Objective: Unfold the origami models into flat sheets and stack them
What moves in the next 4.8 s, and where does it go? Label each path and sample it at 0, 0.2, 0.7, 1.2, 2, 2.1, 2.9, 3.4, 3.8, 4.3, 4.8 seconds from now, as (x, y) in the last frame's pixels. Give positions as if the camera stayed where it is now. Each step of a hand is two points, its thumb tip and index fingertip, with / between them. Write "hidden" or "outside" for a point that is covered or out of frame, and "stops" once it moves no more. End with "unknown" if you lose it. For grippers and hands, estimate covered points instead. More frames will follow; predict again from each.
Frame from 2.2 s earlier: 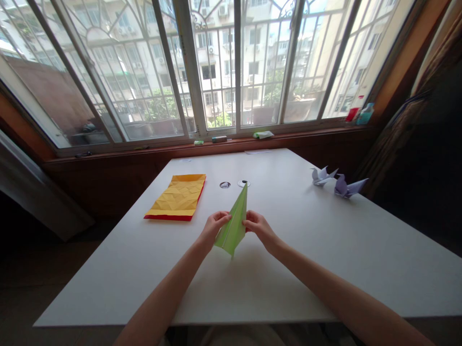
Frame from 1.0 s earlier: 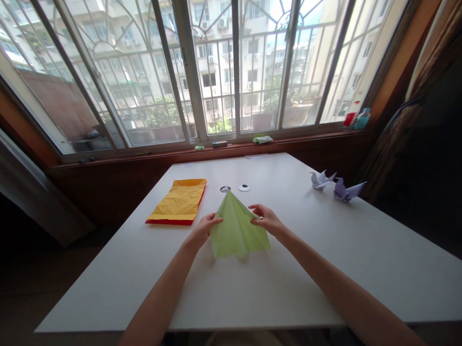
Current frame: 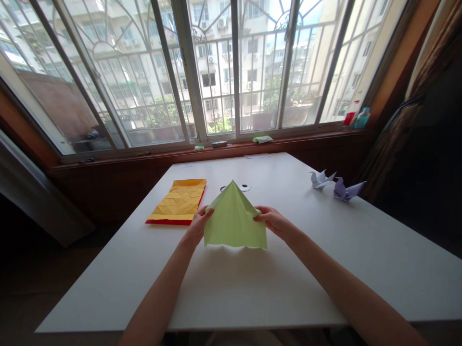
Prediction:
light green origami paper: (235, 219) (235, 224) (236, 233) (238, 242) (242, 240) (243, 241) (240, 261) (239, 263) (226, 261) (226, 246) (226, 242)
left hand: (214, 209)/(215, 209) (211, 207)/(213, 209) (219, 212)/(214, 208) (220, 214)/(218, 206) (223, 219)/(221, 210) (223, 219)/(222, 210) (224, 222)/(222, 212) (222, 224)/(221, 216) (217, 225)/(219, 213) (238, 232)/(234, 228) (244, 232)/(232, 218)
right hand: (255, 221)/(250, 212) (257, 225)/(248, 217) (259, 230)/(248, 224) (248, 231)/(244, 225) (252, 213)/(247, 214) (252, 215)/(248, 214) (257, 232)/(254, 231) (258, 230)/(255, 230) (247, 237)/(246, 237) (250, 230)/(250, 227) (251, 228)/(250, 222)

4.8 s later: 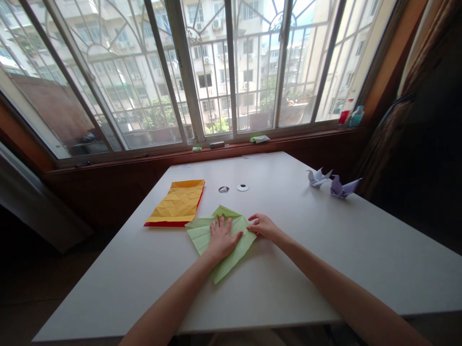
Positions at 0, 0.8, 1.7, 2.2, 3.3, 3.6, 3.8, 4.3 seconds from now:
light green origami paper: (224, 242) (222, 246) (227, 243) (220, 228) (247, 246) (251, 256) (254, 266) (237, 252)
left hand: (241, 232)/(230, 218) (247, 246)/(244, 233) (256, 248)/(247, 223) (249, 233)/(249, 221) (236, 216)/(236, 213) (232, 216)/(235, 219) (231, 220)/(234, 224) (228, 216)/(232, 215)
right hand: (248, 228)/(247, 222) (248, 229)/(249, 228) (245, 220)/(245, 218) (249, 213)/(243, 214) (244, 210)/(243, 211) (244, 214)/(244, 215) (245, 218)/(243, 220) (243, 216)/(237, 217)

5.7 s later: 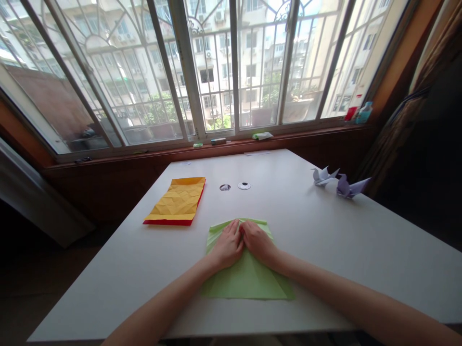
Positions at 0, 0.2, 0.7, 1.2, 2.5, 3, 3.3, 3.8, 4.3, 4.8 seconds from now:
light green origami paper: (244, 261) (244, 262) (248, 263) (247, 264) (246, 265) (227, 245) (231, 244) (229, 245) (230, 247) (228, 249)
left hand: (243, 239)/(244, 225) (238, 236)/(243, 228) (245, 241)/(244, 226) (245, 242)/(245, 228) (236, 245)/(238, 225) (250, 236)/(250, 226) (261, 252)/(253, 225) (223, 228)/(232, 222) (225, 233)/(223, 219) (227, 235)/(222, 221)
right hand: (246, 232)/(241, 234) (246, 235)/(239, 235) (248, 242)/(240, 227) (247, 238)/(240, 231) (256, 243)/(249, 222) (266, 260)/(261, 253) (244, 222)/(238, 223) (224, 209)/(224, 205) (226, 233)/(220, 219) (231, 230)/(235, 212)

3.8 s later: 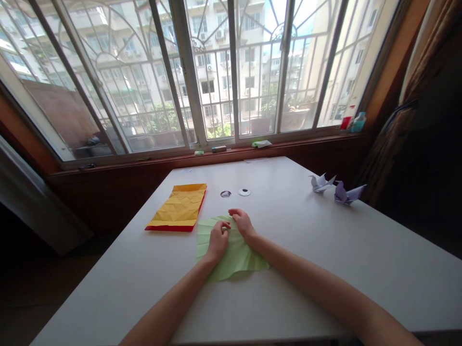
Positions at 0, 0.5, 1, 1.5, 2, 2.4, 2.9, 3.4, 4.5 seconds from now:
left hand: (224, 232)/(232, 227) (226, 237)/(225, 224) (228, 238)/(224, 225) (240, 250)/(239, 235) (278, 294)/(272, 257) (298, 332)/(302, 295) (234, 243)/(234, 230) (224, 239)/(222, 226) (247, 283)/(242, 244)
right hand: (225, 214)/(226, 210) (227, 236)/(221, 223) (232, 234)/(236, 217) (241, 230)/(237, 219) (242, 231)/(238, 219) (238, 229)/(241, 216) (240, 229)/(238, 215) (229, 233)/(226, 229) (241, 240)/(245, 221)

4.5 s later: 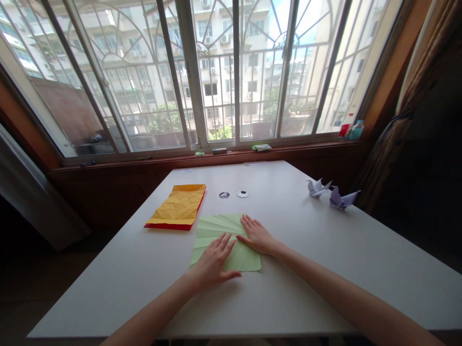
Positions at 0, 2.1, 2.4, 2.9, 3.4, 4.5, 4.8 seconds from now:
light green origami paper: (225, 243) hidden (167, 217) (170, 218) (170, 216) (170, 210) (170, 210)
stack of yellow and red paper sheets: (178, 207) (178, 207) (184, 215) (187, 214) (188, 211) stops
purple origami crane: (341, 200) (341, 200) (341, 200) (341, 200) (341, 200) (311, 205) (303, 207)
right hand: (236, 236)/(240, 219) (257, 210)/(249, 212) (254, 211)/(248, 213) (254, 211)/(248, 213) (259, 212)/(257, 209) unknown

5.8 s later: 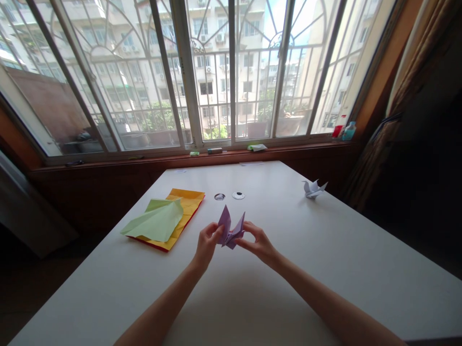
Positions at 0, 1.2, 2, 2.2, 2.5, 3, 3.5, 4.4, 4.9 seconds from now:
purple origami crane: (230, 231) (237, 230) (237, 226) (236, 226) (237, 226) (236, 226) (235, 230) (239, 243) (232, 234)
left hand: (224, 226)/(225, 233) (238, 245)/(240, 230) (234, 237)/(233, 229) (234, 235)/(234, 228) (231, 233)/(232, 224) (227, 230)/(228, 230) (225, 230)/(227, 231) (238, 242)/(237, 238) (232, 232)/(232, 233)
right hand: (235, 240)/(232, 235) (243, 235)/(242, 231) (244, 229)/(245, 226) (242, 230)/(244, 228) (243, 228)/(245, 227) (242, 234)/(237, 236) (242, 226)/(241, 220) (243, 226)/(244, 228) (236, 239)/(234, 228)

